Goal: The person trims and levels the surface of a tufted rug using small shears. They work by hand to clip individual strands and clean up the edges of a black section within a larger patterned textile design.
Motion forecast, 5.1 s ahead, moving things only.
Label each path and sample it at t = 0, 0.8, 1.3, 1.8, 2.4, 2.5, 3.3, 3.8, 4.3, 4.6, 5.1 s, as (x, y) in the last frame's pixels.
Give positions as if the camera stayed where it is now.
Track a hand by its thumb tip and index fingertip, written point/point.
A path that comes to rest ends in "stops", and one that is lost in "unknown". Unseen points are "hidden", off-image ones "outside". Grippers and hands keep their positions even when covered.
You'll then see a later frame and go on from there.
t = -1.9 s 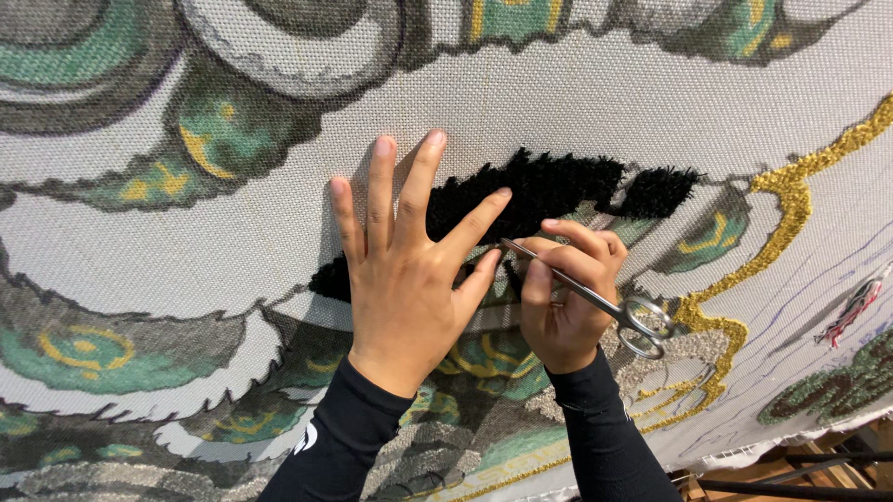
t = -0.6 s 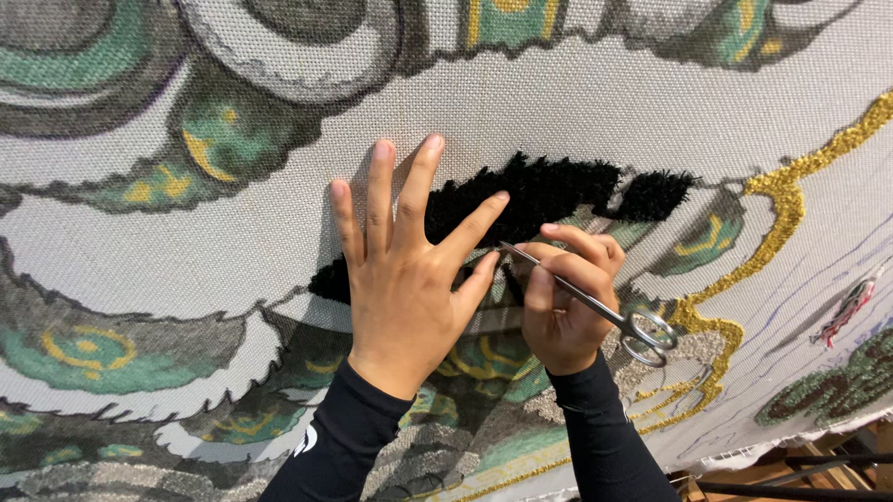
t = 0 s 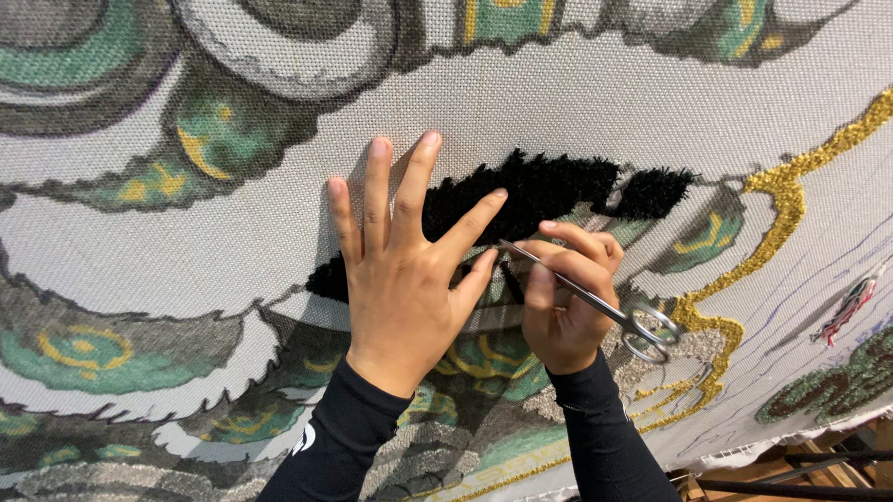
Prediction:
small metal scissors: (592, 298) (584, 294) (581, 293) (601, 299) (588, 289) (601, 299) (597, 295) (572, 289) (587, 293) (589, 289) (584, 285)
right hand: (544, 259)/(550, 259) (533, 253)/(538, 252) (532, 255)/(538, 252) (553, 264)/(562, 262) (535, 253)/(537, 251) (549, 258)/(554, 257) (547, 256)/(552, 257) (524, 247)/(530, 245) (539, 254)/(547, 254) (538, 253)/(543, 251) (533, 251)/(537, 249)

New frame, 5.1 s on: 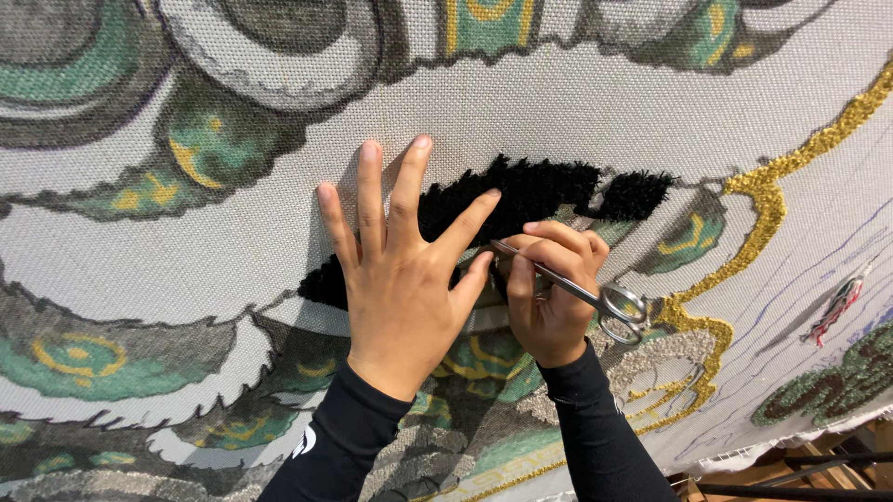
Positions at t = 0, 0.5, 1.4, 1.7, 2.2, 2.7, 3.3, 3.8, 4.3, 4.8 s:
right hand: (525, 256)/(528, 254) (524, 248)/(530, 247) (517, 243)/(520, 241) (538, 255)/(549, 254) (520, 243)/(523, 242) (537, 254)/(546, 253) (536, 252)/(545, 252) (523, 247)/(527, 244) stops

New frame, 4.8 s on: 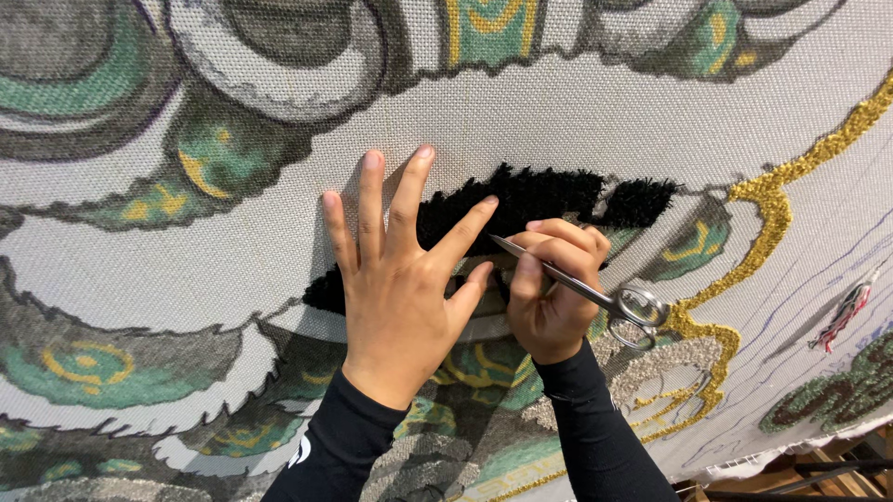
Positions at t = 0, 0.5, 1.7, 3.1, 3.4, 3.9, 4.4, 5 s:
right hand: (528, 250)/(534, 249) (536, 254)/(545, 254) (522, 248)/(530, 245) (524, 249)/(530, 247) (532, 255)/(541, 256) (516, 246)/(522, 243) (520, 251)/(528, 249) (512, 248)/(516, 245)

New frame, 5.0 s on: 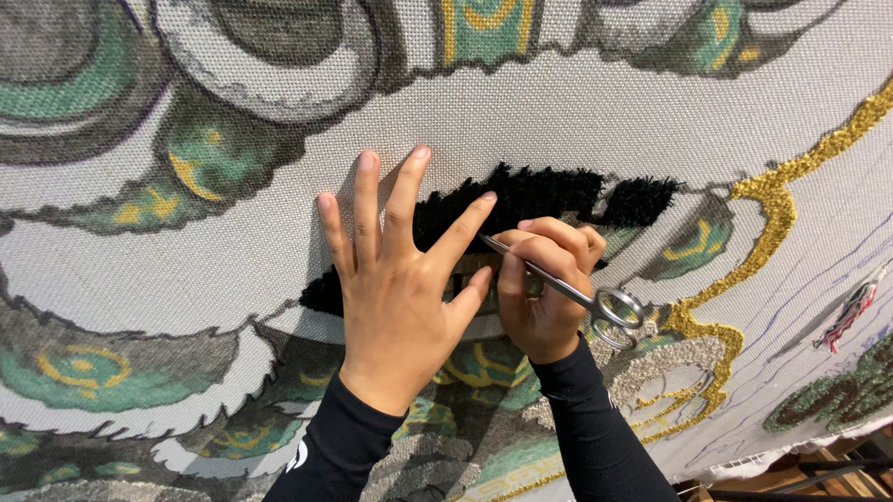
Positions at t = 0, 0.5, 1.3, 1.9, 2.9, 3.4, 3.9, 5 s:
small metal scissors: (564, 287) (578, 297) (575, 296) (569, 297) (567, 295) (555, 289) (580, 300) (578, 291)
right hand: (510, 249)/(513, 246) (525, 253)/(529, 251) (525, 257)/(531, 258) (520, 260)/(526, 261) (515, 257)/(522, 259) (506, 254)/(505, 253) (530, 260)/(534, 258) (526, 253)/(533, 252)

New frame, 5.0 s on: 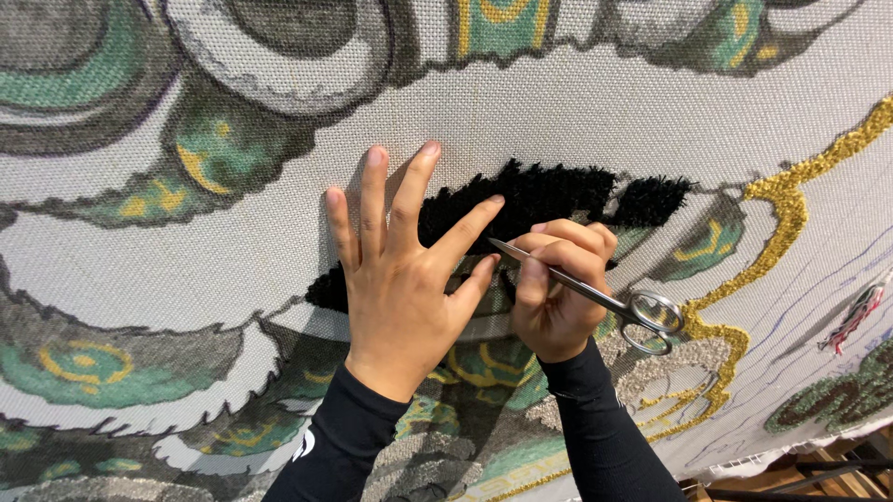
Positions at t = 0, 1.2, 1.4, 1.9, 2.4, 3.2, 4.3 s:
right hand: (533, 252)/(541, 251) (529, 249)/(537, 250) (518, 245)/(524, 243) (527, 249)/(532, 251) stops

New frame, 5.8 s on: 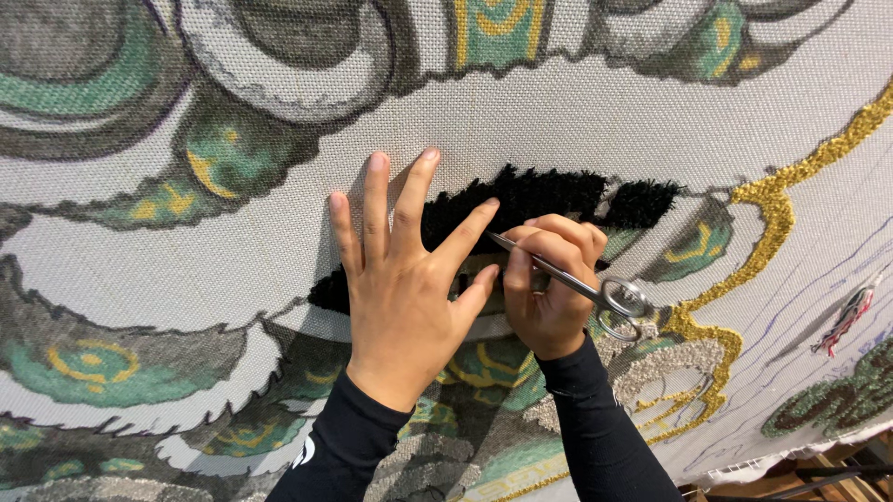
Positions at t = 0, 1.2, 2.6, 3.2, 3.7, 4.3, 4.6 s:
small metal scissors: (573, 283) (577, 285) (581, 300) stops
right hand: (522, 246)/(523, 242) (526, 247)/(531, 247) (534, 261)/(542, 260) stops

